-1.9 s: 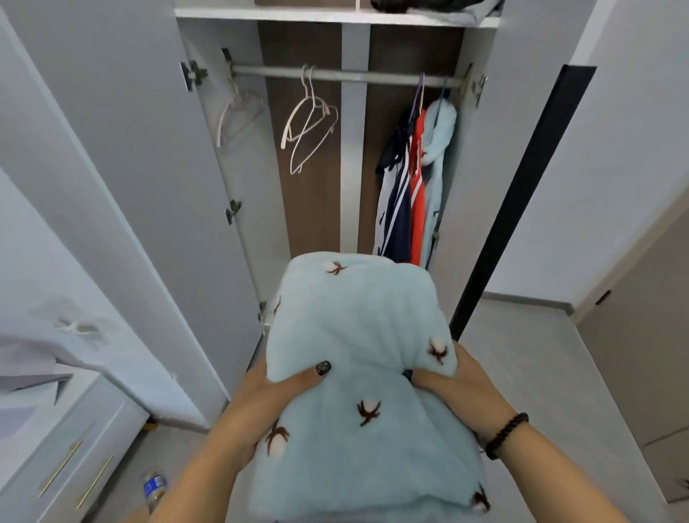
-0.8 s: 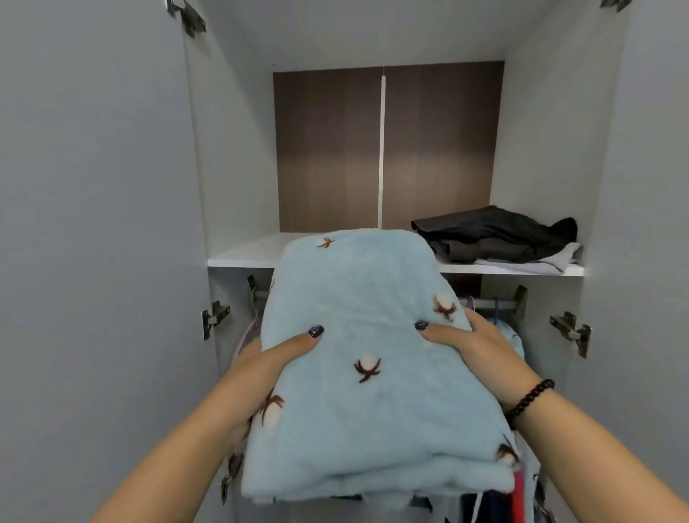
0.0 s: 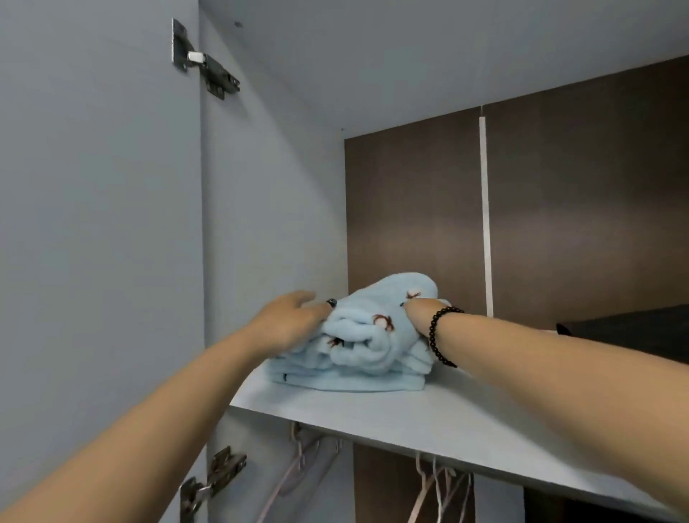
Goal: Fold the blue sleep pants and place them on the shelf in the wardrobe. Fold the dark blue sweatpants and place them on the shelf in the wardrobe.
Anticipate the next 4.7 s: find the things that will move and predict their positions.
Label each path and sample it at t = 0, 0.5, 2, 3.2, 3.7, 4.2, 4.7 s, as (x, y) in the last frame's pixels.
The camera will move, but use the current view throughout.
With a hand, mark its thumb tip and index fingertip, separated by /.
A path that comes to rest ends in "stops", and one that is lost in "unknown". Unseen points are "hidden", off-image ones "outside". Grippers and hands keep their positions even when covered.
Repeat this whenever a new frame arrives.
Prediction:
light blue fleece sleep pants: (366, 336) (337, 340) (333, 324) stops
left hand: (331, 299)/(319, 292) (353, 295)/(350, 313) outside/(231, 449) unknown
right hand: (405, 300)/(419, 307) (366, 293)/(393, 291) outside/(343, 453) unknown

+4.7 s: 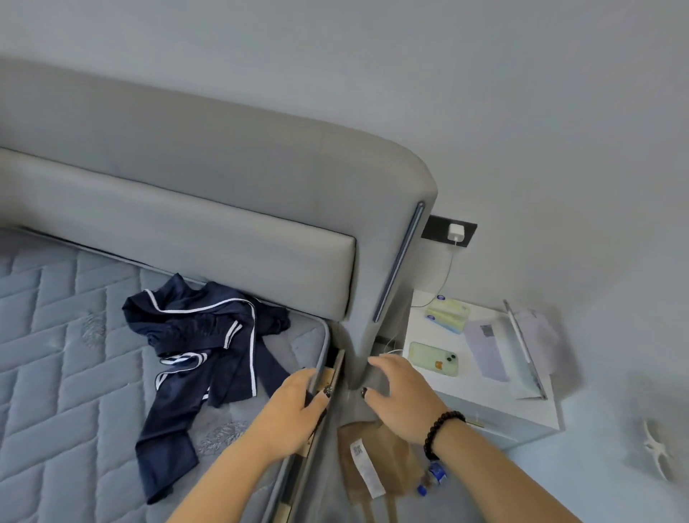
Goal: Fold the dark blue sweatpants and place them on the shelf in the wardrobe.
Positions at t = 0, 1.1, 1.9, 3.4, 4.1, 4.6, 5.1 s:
dark blue sweatpants with white stripes: (199, 324) (196, 313) (211, 279) outside hidden hidden hidden
left hand: (323, 390)/(316, 365) (240, 337)/(219, 329) (241, 289)/(240, 284) outside unknown
right hand: (366, 384)/(366, 351) (291, 323)/(296, 315) (279, 305)/(282, 301) outside unknown

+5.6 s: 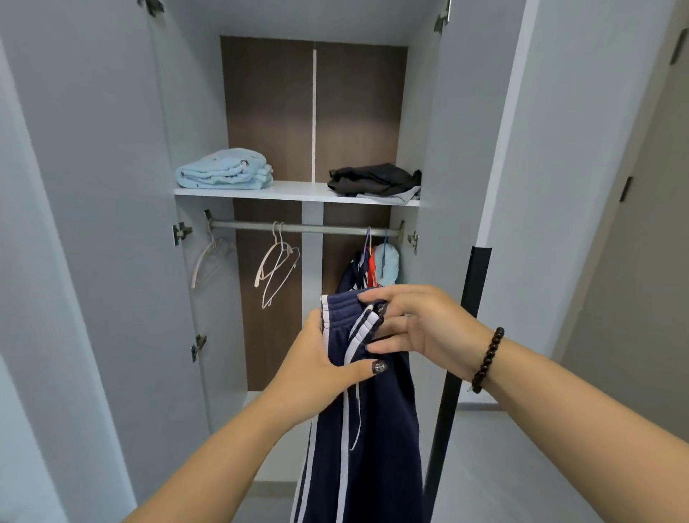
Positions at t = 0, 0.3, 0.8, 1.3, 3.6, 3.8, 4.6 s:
dark blue sweatpants with white stripes: (366, 415) (351, 398) (315, 382) (312, 379) hidden outside outside
left hand: (382, 364)/(355, 306) (349, 330)/(342, 282) (278, 289)/(296, 271) (273, 280)/(296, 276) outside outside outside
right hand: (381, 315)/(357, 301) (355, 301)/(335, 273) (343, 323)/(345, 281) (362, 290)/(363, 289) unknown

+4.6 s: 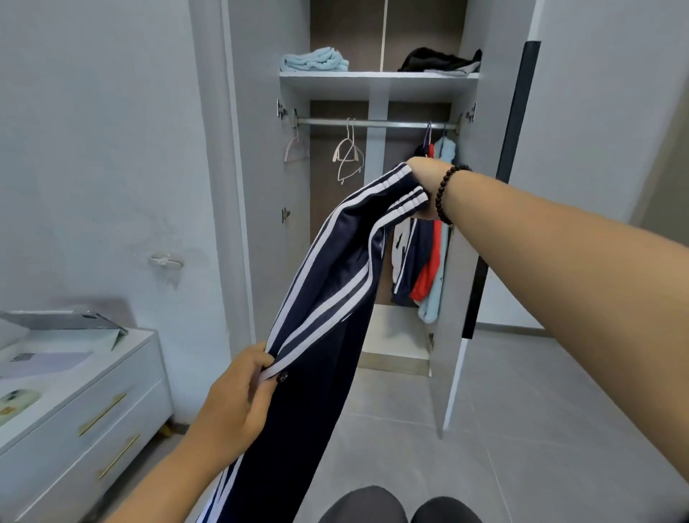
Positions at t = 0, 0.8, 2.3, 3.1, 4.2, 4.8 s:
dark blue sweatpants with white stripes: (318, 345) (565, 440) (330, 500) (416, 514) outside (405, 460)
left hand: (274, 379)/(284, 372) outside/(657, 512) (270, 492)/(274, 486) (383, 487)/(399, 476) (279, 430)/(305, 396) (277, 401)/(305, 355)
right hand: (400, 186)/(402, 182) (671, 264)/(677, 266) (318, 448)/(318, 444) (419, 455)/(426, 431) (475, 410)/(472, 387) (525, 369)/(518, 350)

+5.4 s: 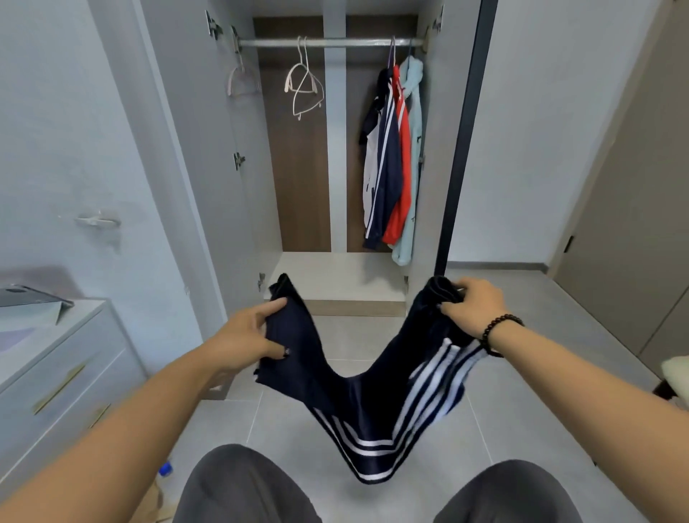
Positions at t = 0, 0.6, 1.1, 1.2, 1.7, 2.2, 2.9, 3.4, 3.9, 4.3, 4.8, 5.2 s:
dark blue sweatpants with white stripes: (366, 410) (376, 458) (390, 474) (388, 477) (367, 491) (345, 485) (345, 450) (261, 486) (244, 514) (234, 512) (267, 495) (280, 500)
left hand: (285, 355)/(285, 300) (368, 406)/(385, 398) (381, 448)/(371, 404) (377, 449)/(376, 408) (377, 429)/(357, 407) (299, 441)/(311, 433) (246, 415)/(258, 398) (222, 419)/(246, 415) (206, 490)/(220, 470) outside/(132, 513) (209, 440)/(196, 413) (307, 405)/(301, 397)
right hand: (441, 304)/(443, 294) (376, 374)/(376, 381) (378, 398)/(374, 398) (379, 401)/(375, 400) (364, 392)/(355, 403) (368, 402)/(358, 394) (428, 343)/(419, 341) (230, 406)/(231, 394) (250, 481)/(238, 451) outside/(257, 483) (327, 472)/(315, 462) (342, 513)/outside

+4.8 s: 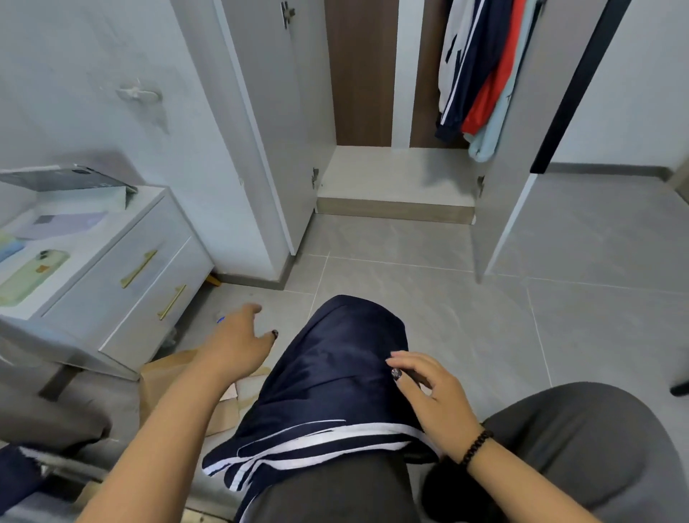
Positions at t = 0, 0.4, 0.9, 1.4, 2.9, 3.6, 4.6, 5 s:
dark blue sweatpants with white stripes: (334, 388) (343, 388) (343, 382) (331, 386) (326, 385) (383, 377) (316, 382) (307, 392)
left hand: (274, 330)/(259, 304) (371, 306)/(364, 298) (354, 291)/(344, 297) (339, 310)/(333, 315) (270, 356)/(271, 348) (264, 450)/(282, 449) (240, 369)/(281, 376) (263, 424)/(270, 425)
right hand: (395, 375)/(384, 366) (401, 406)/(401, 415) (425, 379)/(420, 374) (365, 394)/(411, 371) (387, 387)/(378, 374) (469, 351)/(471, 326) (288, 425)/(263, 369) (370, 421)/(347, 365)

